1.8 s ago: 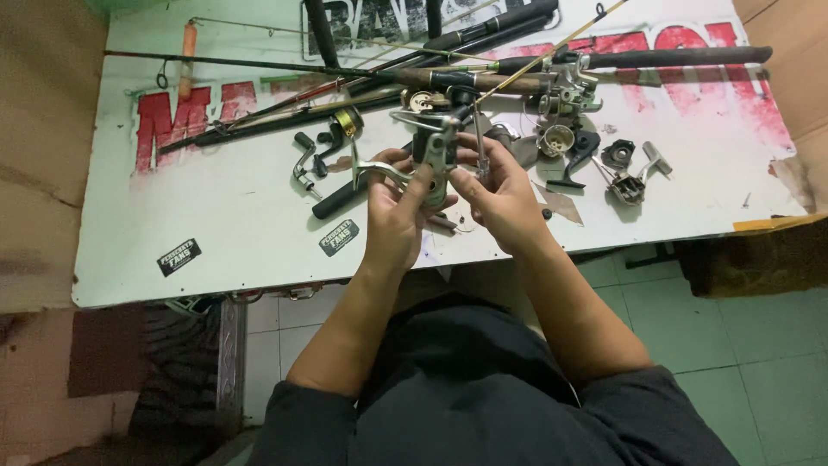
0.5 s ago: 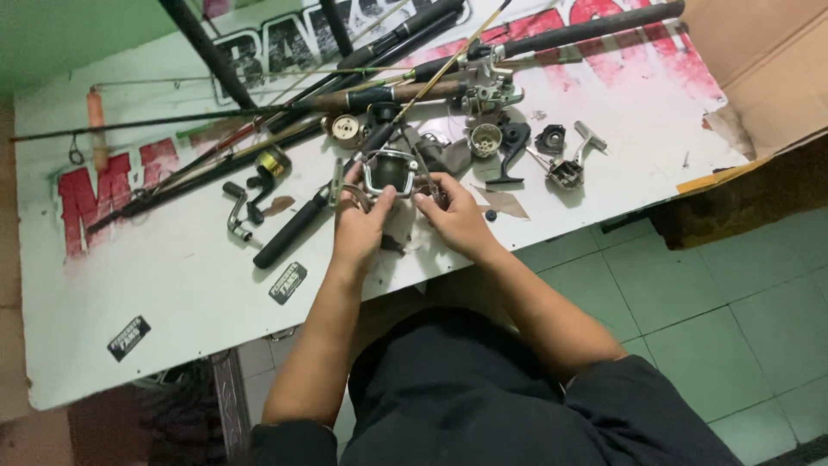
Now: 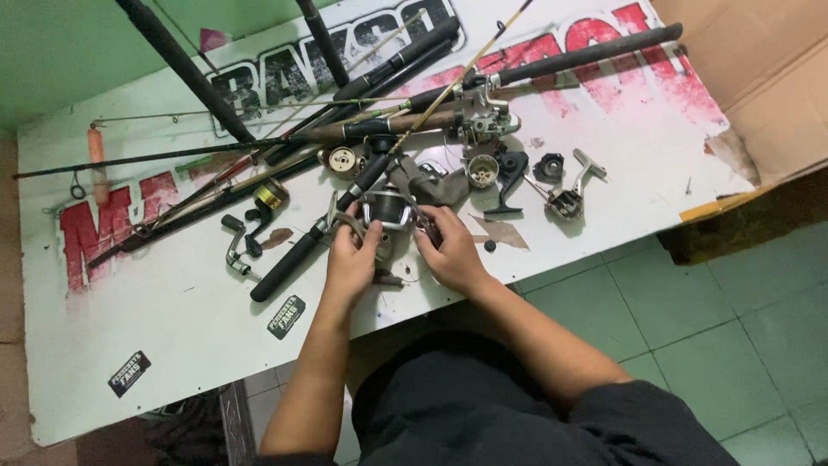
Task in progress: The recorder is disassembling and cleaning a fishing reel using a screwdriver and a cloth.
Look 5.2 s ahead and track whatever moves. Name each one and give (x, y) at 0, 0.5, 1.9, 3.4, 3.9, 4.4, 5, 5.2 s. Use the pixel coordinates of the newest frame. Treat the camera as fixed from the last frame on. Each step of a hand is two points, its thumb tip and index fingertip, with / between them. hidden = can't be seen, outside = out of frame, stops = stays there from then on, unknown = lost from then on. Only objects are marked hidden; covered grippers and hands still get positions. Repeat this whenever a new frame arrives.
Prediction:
silver spinning reel with black spool: (387, 217) (373, 218) (356, 232) (344, 229) (336, 261) stops
gray cloth: (437, 186) (437, 186) (437, 186) (394, 198) (308, 211) (352, 228) (354, 238) (346, 236)
slim metal screwdriver: (423, 223) (419, 211) (396, 206) (398, 179) (409, 186) (419, 202) hidden hidden
left hand: (377, 226)/(356, 207) (348, 250)/(333, 222) (343, 235)/(334, 217) (364, 226)/(344, 200) (315, 227)/(307, 235) (361, 249)/(333, 236) (302, 234)/(316, 235) (285, 231)/(303, 236)
right hand: (418, 235)/(412, 210) (419, 225)/(412, 194) (404, 216)/(392, 188) (386, 200)/(379, 187) (426, 212)/(414, 176) (363, 237)/(362, 222) (387, 213)/(389, 206) (378, 213)/(387, 184)

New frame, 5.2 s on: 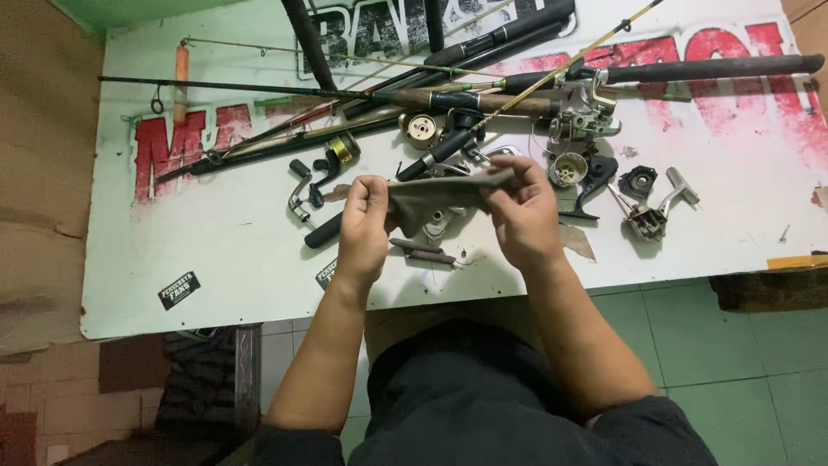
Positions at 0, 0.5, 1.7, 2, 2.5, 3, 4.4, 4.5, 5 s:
silver spinning reel with black spool: (440, 220) (440, 220) (440, 220) (440, 220) (440, 220) (440, 220) (440, 220) (440, 220) (447, 204)
gray cloth: (437, 201) (447, 204) (453, 190) (449, 191) (446, 182) (453, 174) (482, 168) (520, 158) (481, 167)
left hand: (378, 181)/(393, 191) (393, 191)/(407, 195) (427, 198)/(421, 175) (418, 179)/(418, 173) (401, 158)/(407, 154) (423, 161)/(417, 154) (427, 155)/(420, 142) (414, 169)/(402, 157) (458, 238)/(436, 193)
right hand: (478, 184)/(494, 155) (478, 179)/(469, 169) (478, 191)/(479, 172) (479, 178)/(485, 164) (468, 181)/(478, 134) (472, 168)/(485, 149) (497, 158)/(495, 146) (531, 142)/(534, 130) (472, 181)/(478, 173)

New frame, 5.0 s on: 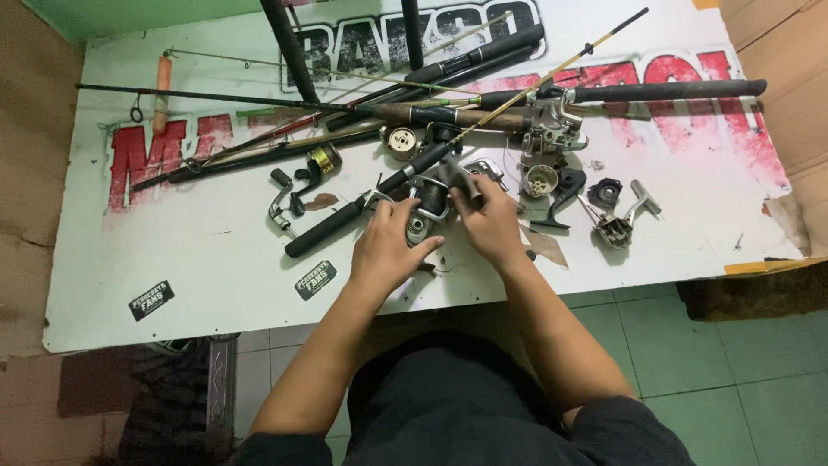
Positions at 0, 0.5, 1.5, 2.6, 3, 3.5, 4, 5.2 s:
silver spinning reel with black spool: (426, 207) (422, 204) (417, 209) (411, 203) (416, 199) (421, 199) (423, 203) (406, 170)
left hand: (438, 247)/(417, 204) (418, 230)/(404, 197) (424, 215)/(424, 187) (417, 204)/(419, 192) (415, 199)/(418, 186) (415, 199)/(422, 183) (421, 205)/(423, 186) (425, 203)/(425, 186)

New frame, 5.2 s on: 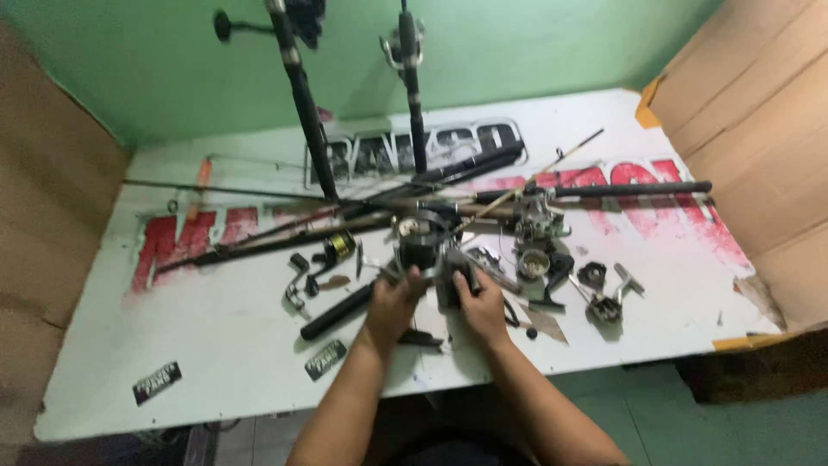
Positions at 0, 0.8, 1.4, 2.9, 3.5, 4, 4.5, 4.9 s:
silver spinning reel with black spool: (418, 256) (422, 255) (424, 259) (410, 251) (412, 254) (367, 243) stops
gray cloth: (454, 276) (443, 243) (459, 243) (467, 263) (448, 270) (482, 279) (492, 276) (482, 267)
pair of short dark sticks: (419, 339) (419, 339) (419, 339) (419, 339) (419, 339) (419, 339) (404, 323) (430, 283)
left hand: (427, 283)/(428, 268) (429, 266)/(426, 248) (428, 269)/(422, 242) (396, 256)/(401, 232) (431, 275)/(427, 250) (358, 246)/(363, 234) (347, 248)/(355, 228) (349, 244)/(349, 226)
right hand: (452, 273)/(449, 278) (441, 260)/(437, 246) (452, 246)/(453, 247) (466, 254)/(462, 250) (438, 271)/(434, 266) (482, 271)/(482, 249) (415, 331)/(416, 318) (487, 275)/(494, 253)

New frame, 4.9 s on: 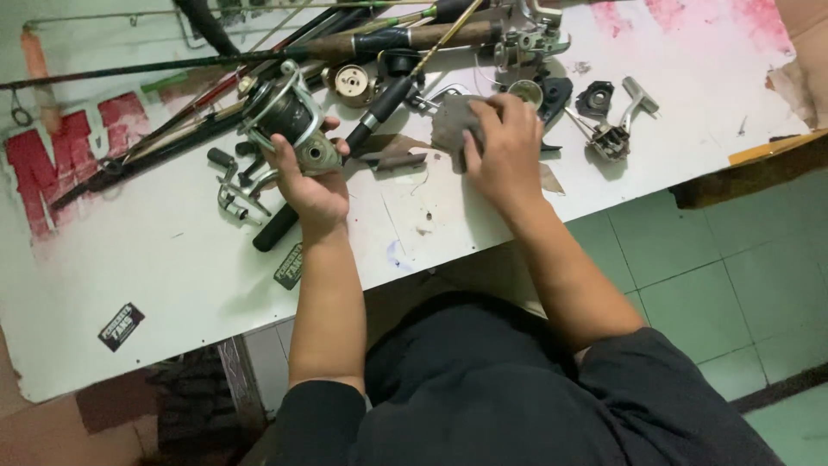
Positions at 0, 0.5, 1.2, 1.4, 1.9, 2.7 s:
silver spinning reel with black spool: (290, 119) (312, 120) (311, 117) (291, 115) (304, 125) (309, 125)
gray cloth: (457, 127) (464, 134) (458, 126) (475, 133) (445, 119) (471, 146)
round metal reel cup: (524, 95) (525, 103) (500, 109) (533, 92) (524, 96) (524, 96)
left hand: (269, 136)/(263, 107) (285, 133)/(300, 105) (287, 131)/(297, 101) (277, 139)/(279, 107) (284, 134)/(293, 100) (294, 131)/(299, 100)
right hand: (465, 134)/(471, 104) (540, 103)/(537, 85) (478, 126)/(492, 117) (523, 114)/(529, 107) (454, 94)/(447, 83) (445, 103)/(448, 86)

